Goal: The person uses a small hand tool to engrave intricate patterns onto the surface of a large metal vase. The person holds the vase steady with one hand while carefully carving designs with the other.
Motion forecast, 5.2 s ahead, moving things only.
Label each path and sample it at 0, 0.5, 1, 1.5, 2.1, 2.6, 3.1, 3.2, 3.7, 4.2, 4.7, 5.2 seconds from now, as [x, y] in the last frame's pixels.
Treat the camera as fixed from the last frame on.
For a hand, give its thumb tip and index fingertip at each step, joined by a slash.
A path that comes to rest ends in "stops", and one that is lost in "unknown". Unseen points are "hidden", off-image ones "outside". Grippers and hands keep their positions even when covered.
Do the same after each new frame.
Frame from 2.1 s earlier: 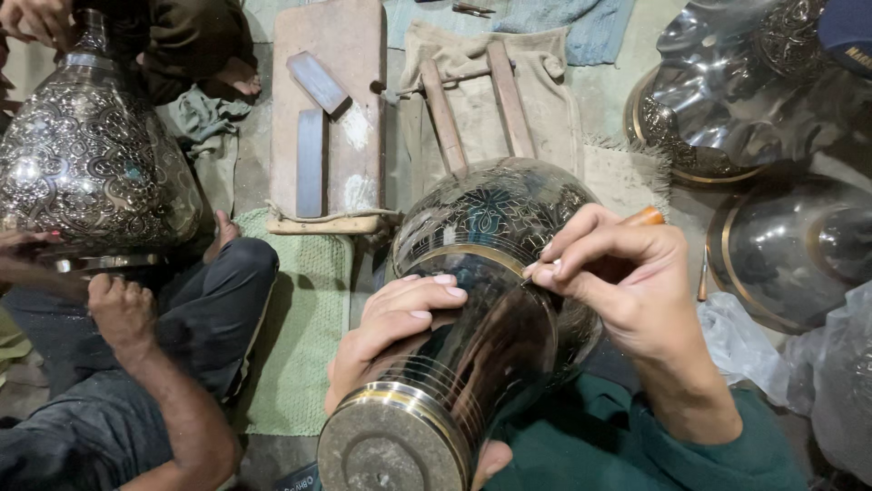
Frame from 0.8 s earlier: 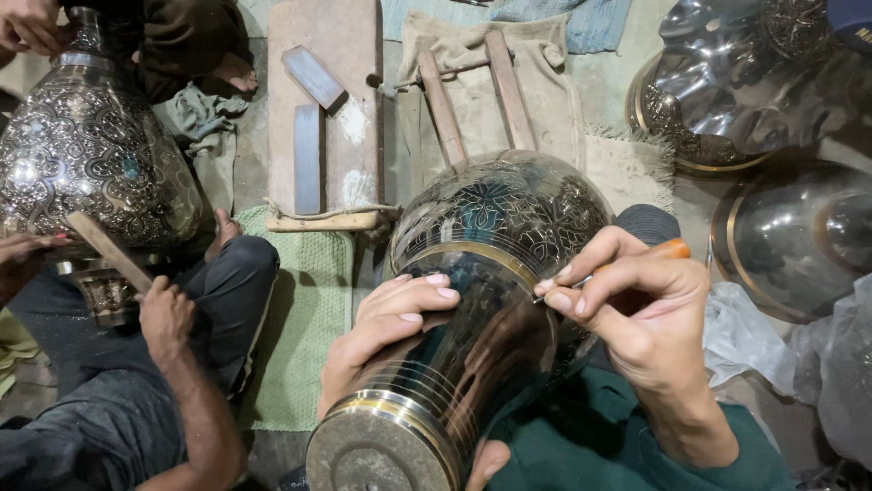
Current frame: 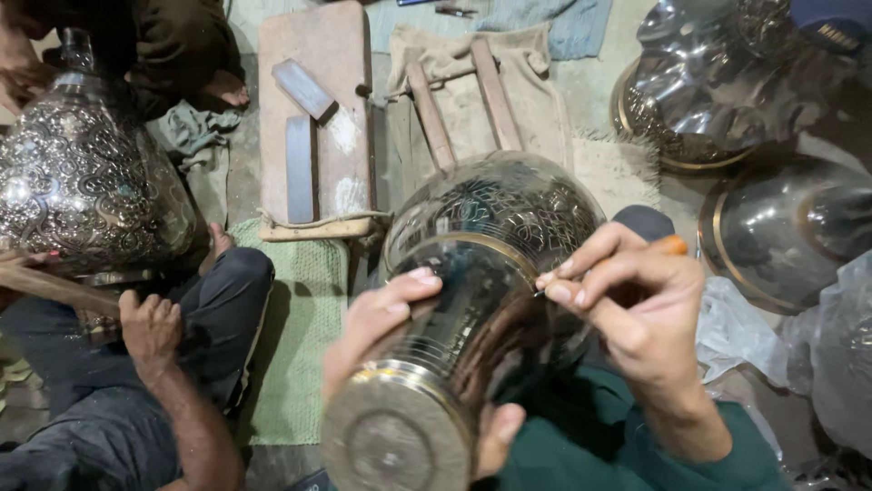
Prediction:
dark engraved metal vase with gold band: [466, 311] [452, 314] [459, 306] [463, 303] [469, 305] [464, 314] [451, 303] [455, 301] [462, 294] [462, 292] [464, 293] [470, 295]
orange-handled engraving tool: [612, 269] [574, 233] [589, 249] [604, 268] [617, 304] [595, 237] [577, 226] [580, 226] [590, 233] [598, 251] [610, 273] [623, 303]
left hand: [524, 402]/[385, 302] [503, 443]/[395, 323] [512, 442]/[396, 328] [519, 451]/[394, 334] [516, 437]/[392, 330] [531, 404]/[368, 314] [507, 419]/[386, 323] [485, 396]/[388, 330] [495, 417]/[388, 334] [535, 442]/[381, 332] [528, 438]/[376, 332] [518, 438]/[382, 329]
right hand: [562, 286]/[574, 300] [529, 268]/[544, 272] [540, 277]/[556, 288] [552, 292]/[570, 306] [565, 318]/[583, 339] [554, 260]/[551, 233] [531, 260]/[528, 210] [531, 262]/[529, 215] [542, 263]/[554, 264] [548, 274]/[569, 286] [560, 292]/[583, 307] [565, 314]/[597, 339]

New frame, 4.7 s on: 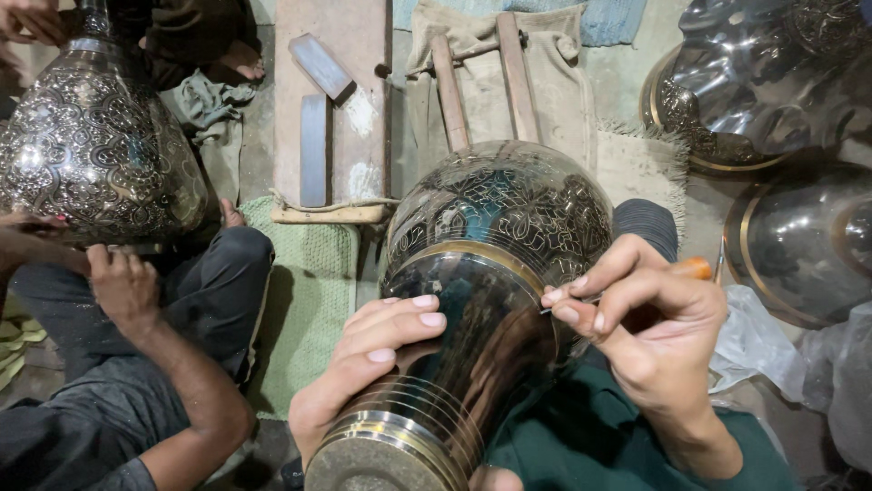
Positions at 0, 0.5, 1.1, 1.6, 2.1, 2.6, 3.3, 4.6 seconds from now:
dark engraved metal vase with gold band: [463, 311] [469, 313] [468, 331] [463, 312] [462, 311] [462, 308] [468, 307] [472, 307]
orange-handled engraving tool: [624, 289] [636, 321] [610, 247] [586, 218] [600, 239] [613, 261] [626, 280] [634, 311]
left hand: [523, 470]/[366, 351] [512, 468]/[373, 348] [545, 442]/[405, 340] [546, 466]/[406, 340] [540, 481]/[398, 353] [510, 457]/[398, 348] [532, 475]/[393, 350] [531, 467]/[389, 349]
right hand: [568, 305]/[592, 323] [573, 328]/[604, 358] [554, 269]/[578, 279] [543, 250]/[566, 261] [543, 270]/[573, 280] [553, 282]/[588, 304] [567, 291]/[595, 313] [572, 317]/[612, 353]

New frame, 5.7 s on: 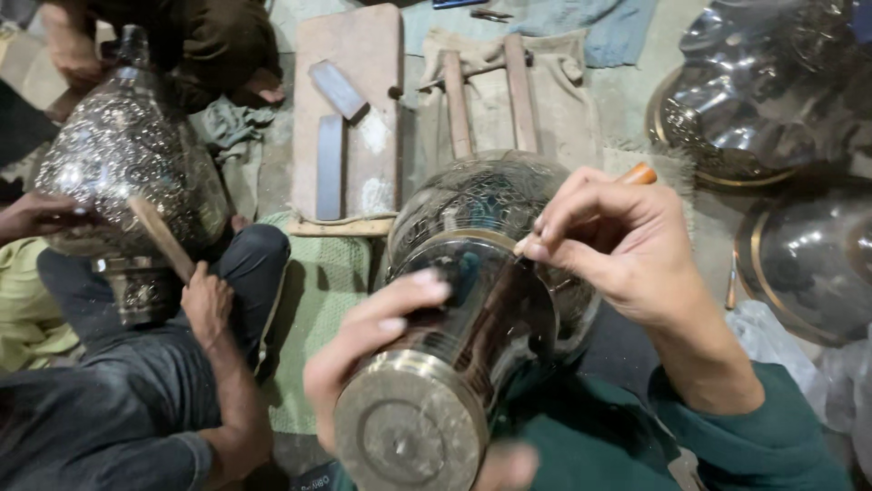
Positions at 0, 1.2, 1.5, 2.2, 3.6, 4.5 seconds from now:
dark engraved metal vase with gold band: [466, 311] [476, 290] [476, 290] [477, 291] [482, 292] [494, 291]
orange-handled engraving tool: [587, 215] [616, 253] [624, 266] [624, 262] [633, 293] [648, 341]
left hand: [546, 425]/[381, 302] [464, 428]/[413, 320] [448, 413]/[410, 318] [426, 396]/[405, 322] [453, 418]/[412, 329] [534, 435]/[408, 313]
right hand: [543, 247]/[553, 243] [562, 276]/[603, 297] [562, 282]/[605, 306] [563, 284]/[606, 308] [574, 301]/[607, 331] [586, 332]/[616, 373]

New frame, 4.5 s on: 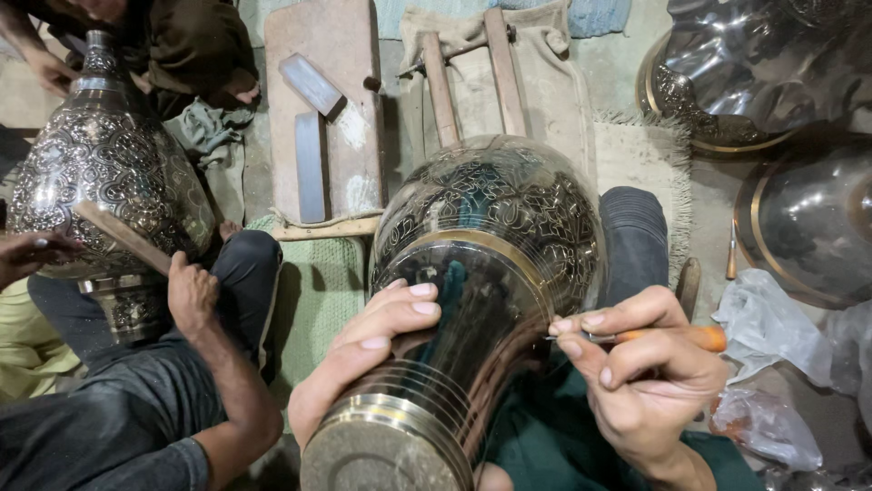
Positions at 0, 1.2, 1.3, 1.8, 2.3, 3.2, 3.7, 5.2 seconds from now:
dark engraved metal vase with gold band: [456, 306] [472, 311] [470, 309] [470, 312] [475, 308] [480, 309] [479, 308] [486, 283]
orange-handled engraving tool: [635, 337] [625, 278] [625, 291] [622, 272] [627, 296] [637, 327] [631, 298] [621, 247]
left hand: [504, 457]/[366, 336] [523, 437]/[377, 339] [520, 437]/[371, 337] [520, 436]/[369, 344] [521, 438]/[369, 347] [523, 450]/[372, 355] [501, 436]/[408, 328] [421, 403]/[400, 338]
right hand: [571, 332]/[604, 373] [561, 292]/[602, 323] [560, 301]/[599, 335] [557, 283]/[584, 308] [564, 298]/[594, 331] [570, 323]/[602, 363] [570, 301]/[594, 317] [561, 267]/[588, 286]

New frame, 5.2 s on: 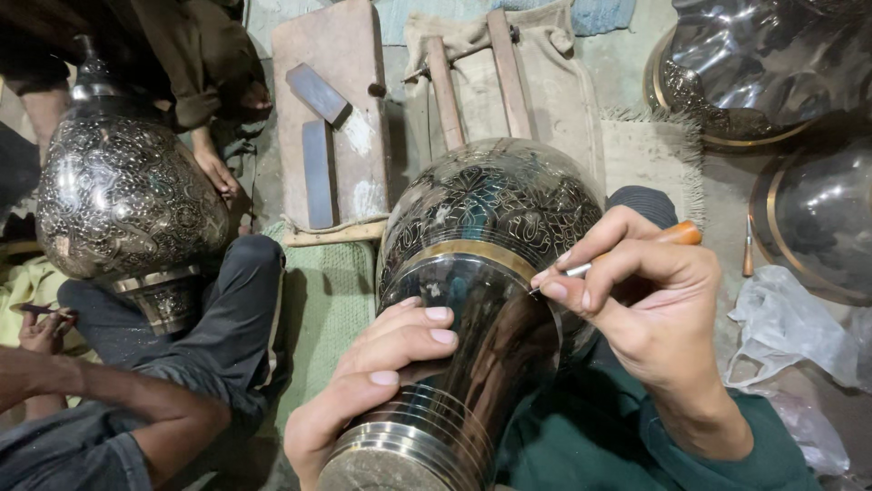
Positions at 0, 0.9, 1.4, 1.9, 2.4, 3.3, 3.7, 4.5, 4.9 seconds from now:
orange-handled engraving tool: [616, 261] [634, 302] [634, 323] [631, 323] [629, 337] [587, 238] [606, 257] [620, 275] [630, 299]
left hand: [397, 439]/[377, 369] [401, 439]/[372, 373] [437, 439]/[364, 372] [496, 476]/[353, 366] outside/[387, 363] [533, 478]/[368, 381] [533, 475]/[361, 374] [537, 478]/[363, 374] [516, 477]/[361, 371]
right hand: [554, 281]/[582, 301] [571, 315]/[606, 346] [568, 328]/[602, 362] [565, 322]/[592, 362] [572, 335]/[593, 368] [532, 268]/[562, 287] [545, 282]/[579, 304] [556, 293]/[584, 318] [564, 309]/[594, 340]

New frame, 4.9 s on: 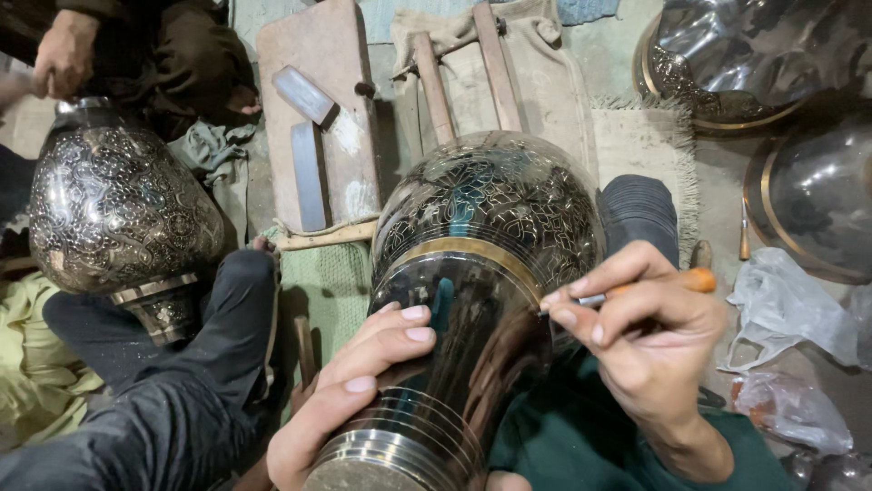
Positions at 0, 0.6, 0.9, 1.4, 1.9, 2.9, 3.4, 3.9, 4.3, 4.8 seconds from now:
dark engraved metal vase with gold band: [459, 308] [461, 307] [462, 310] [448, 315] [450, 320] [440, 307] [444, 307] [450, 307] [452, 307] [458, 305]
orange-handled engraving tool: [625, 293] [632, 316] [636, 320] [620, 329] [621, 254] [581, 237] [602, 261] [619, 280] [619, 277] [626, 292]
left hand: [512, 478]/[350, 377] [502, 480]/[345, 387] [491, 455]/[347, 373] [390, 448]/[397, 350] [538, 460]/[382, 374] [376, 435]/[363, 365] [378, 434]/[368, 369] [383, 431]/[371, 368] [411, 426]/[368, 371] [400, 429]/[366, 366]
right hand: [559, 305]/[590, 335] [568, 322]/[595, 354] [566, 321]/[593, 354] [560, 329]/[582, 354] [569, 273]/[579, 273] [530, 264]/[545, 279] [540, 284]/[572, 312] [559, 295]/[587, 327] [557, 293]/[578, 320] [562, 306]/[584, 331]

